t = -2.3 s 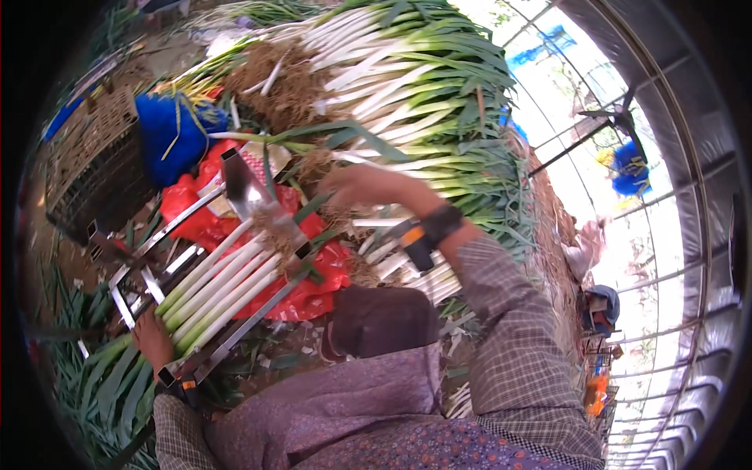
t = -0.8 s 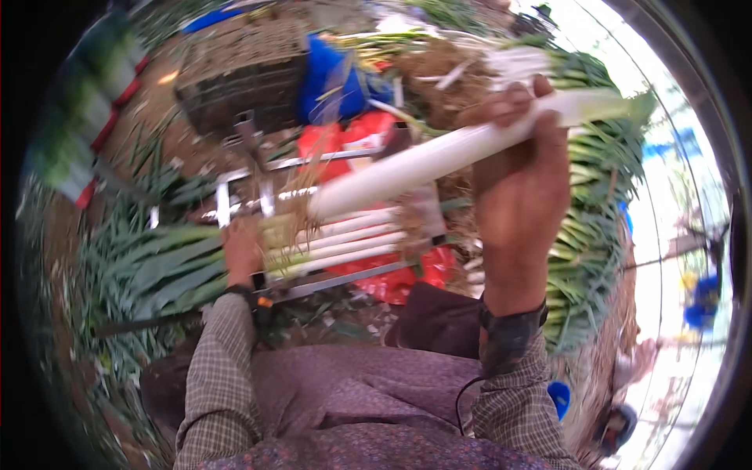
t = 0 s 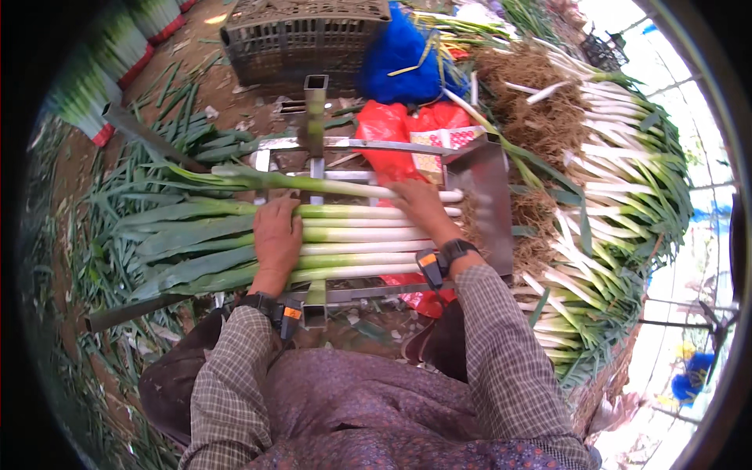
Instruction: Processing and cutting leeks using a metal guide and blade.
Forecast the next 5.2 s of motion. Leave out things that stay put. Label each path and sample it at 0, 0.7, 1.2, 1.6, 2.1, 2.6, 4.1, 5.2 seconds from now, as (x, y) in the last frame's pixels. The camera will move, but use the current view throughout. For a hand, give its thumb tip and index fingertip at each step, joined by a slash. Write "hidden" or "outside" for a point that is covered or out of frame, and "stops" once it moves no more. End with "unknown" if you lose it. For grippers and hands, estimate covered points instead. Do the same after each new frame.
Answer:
thick leek with roots: (317, 186) (348, 192) stops
white and green leek: hidden hidden (537, 316) (545, 323) (647, 291) hidden (324, 185) (327, 181)
long green leek leaf: (570, 188) (570, 188) (570, 188) (570, 188) (570, 188) (570, 188) (570, 188) (565, 205)
left hand: (293, 217)/(292, 202) (281, 194)/(284, 182) (297, 192)/(294, 181) (268, 186)/(265, 170) (275, 193)/(276, 181) (306, 200)/(301, 183) (303, 184)/(301, 176) (277, 186)/(272, 173)
right hand: (395, 200)/(390, 186) (600, 253)/(595, 237) (561, 307)/(555, 307) (555, 321)/(553, 322) (648, 299)/(648, 288) unknown

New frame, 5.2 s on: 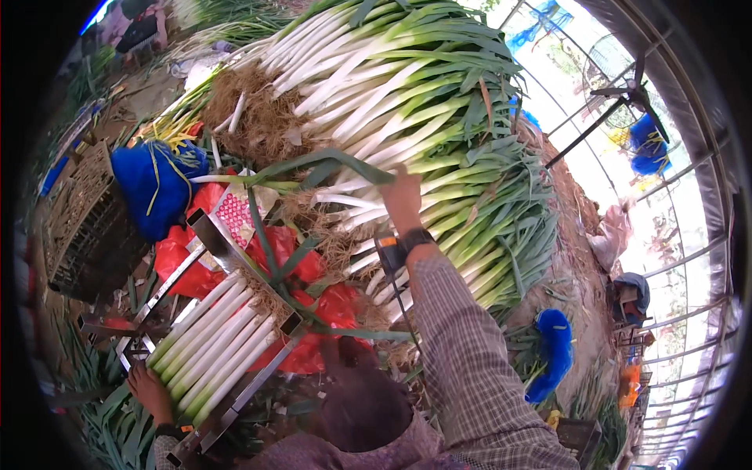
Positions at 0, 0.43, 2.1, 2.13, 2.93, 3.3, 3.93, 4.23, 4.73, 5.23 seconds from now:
long green leek leaf: (353, 163) (214, 155) hidden hidden hidden hidden hidden hidden hidden hidden
long leafy leek: hidden hidden (433, 231) (425, 221) (101, 389) (152, 348) (142, 352) (145, 343) (159, 344) (163, 345)
left hand: (147, 373)/(139, 366) (143, 375)/(135, 367) (149, 370)/(144, 364) (149, 372)/(146, 367) (155, 365)/(145, 357) (159, 369)/(152, 366) (133, 363)/(125, 354) (135, 357)/(133, 346) (151, 364)/(139, 350) (132, 367)/(125, 352)
right hand: (386, 180)/(394, 174) (183, 280)/(179, 275) (461, 220)/(453, 216) (455, 202)/(447, 199) (124, 368)/(105, 362) (179, 317)/(164, 311) (207, 295)/(208, 285) (208, 294)/(210, 284) (213, 299)/(207, 286) (509, 230)/(498, 212)

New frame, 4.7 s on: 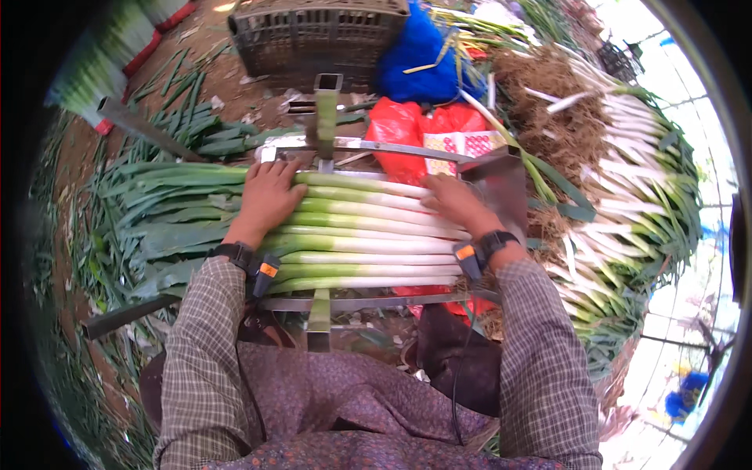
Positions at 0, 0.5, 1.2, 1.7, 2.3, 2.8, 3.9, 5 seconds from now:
long leafy leek: (329, 180) (369, 196) (369, 196) (369, 196) (369, 196) hidden hidden hidden
long pale leek: hidden hidden (525, 340) (529, 334) (559, 366) (654, 400) hidden (347, 253)
left hand: (300, 187)/(297, 162) (259, 166)/(264, 146) (169, 253)/(175, 238) (192, 304)/(193, 284) (207, 325)/(206, 299) (259, 333)/(274, 294) unknown
right hand: (426, 201)/(426, 185) (641, 361)/(641, 347) (495, 332)/(493, 334) (508, 327)/(509, 320) (524, 380)/(524, 379) (665, 406)/(674, 402) outside (595, 382)/(613, 369)

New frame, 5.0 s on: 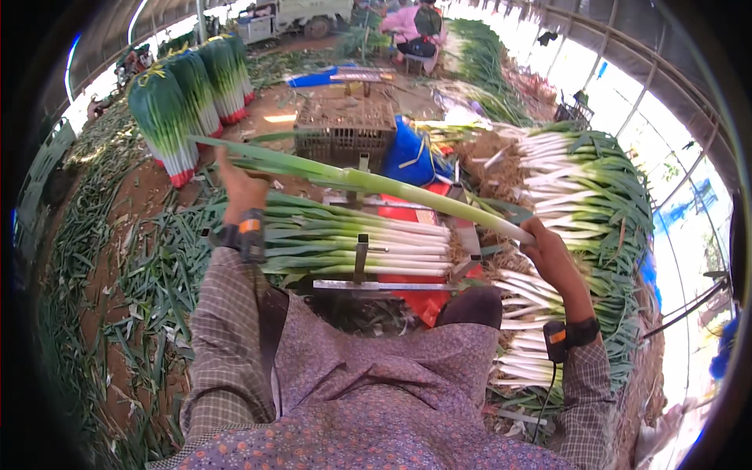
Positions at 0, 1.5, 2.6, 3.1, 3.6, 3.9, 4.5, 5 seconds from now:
long pale leek: (376, 183) (332, 221) (366, 223) (366, 223) hidden hidden hidden hidden
leek with bushy roots: hidden hidden (544, 340) (530, 335) (537, 225) (476, 176) (454, 179) (476, 186)
left hand: (221, 146)/(244, 142) (320, 213)/(318, 209) (319, 219)/(319, 211) (311, 217)/(309, 208) (363, 175)/(369, 175) (372, 121)/(408, 147) (349, 249)/(353, 225) (375, 251)/(363, 238)
right hand: (525, 248)/(527, 231) (405, 227)/(404, 219) (529, 338)/(535, 340) (512, 343)/(507, 338) (550, 224)/(544, 215) (509, 170)/(504, 153) (485, 165)/(481, 129) (496, 164)/(503, 146)

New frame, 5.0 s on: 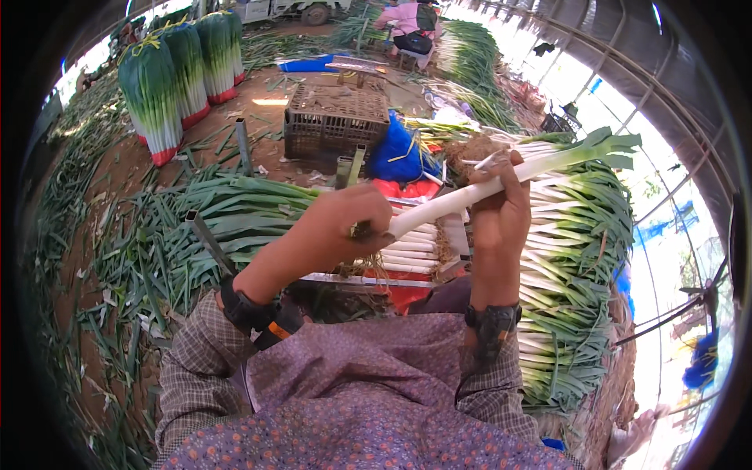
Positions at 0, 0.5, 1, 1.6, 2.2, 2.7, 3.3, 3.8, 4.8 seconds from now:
leek with bushy roots: (488, 188) (489, 162) (379, 117) (336, 202) (329, 203) (334, 202) (347, 209) (365, 211) hidden
left hand: (386, 244)/(377, 231) (313, 252)/(318, 236) (308, 181)/(306, 181) (333, 217)/(329, 207) (326, 214)/(322, 203) (330, 204)/(324, 194) (339, 206)/(333, 203) (322, 228)/(323, 219) (297, 254)/(298, 226)
right hand: (506, 169)/(513, 153) (508, 146)/(511, 142) (370, 146)/(367, 119) (368, 206)/(361, 194) (384, 213)/(384, 207) (381, 215)/(389, 219) (384, 214)/(390, 217) (436, 259)/(431, 256) (496, 325)/(497, 323)

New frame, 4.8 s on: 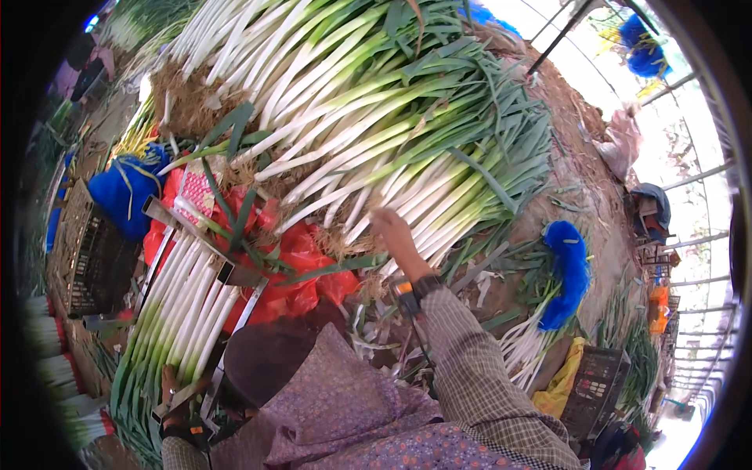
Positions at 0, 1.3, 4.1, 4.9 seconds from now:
slender leek: (405, 200) (93, 313) hidden hidden
white-stemmed leek with roots: hidden hidden (187, 312) (163, 338)
left hand: (188, 384)/(164, 367) (196, 404)/(187, 397) (205, 460)/(184, 420) (149, 465)/(151, 458)
right hand: (375, 221)/(376, 212) (94, 324)/(78, 297) (179, 293)/(161, 285) (192, 236)/(172, 231)

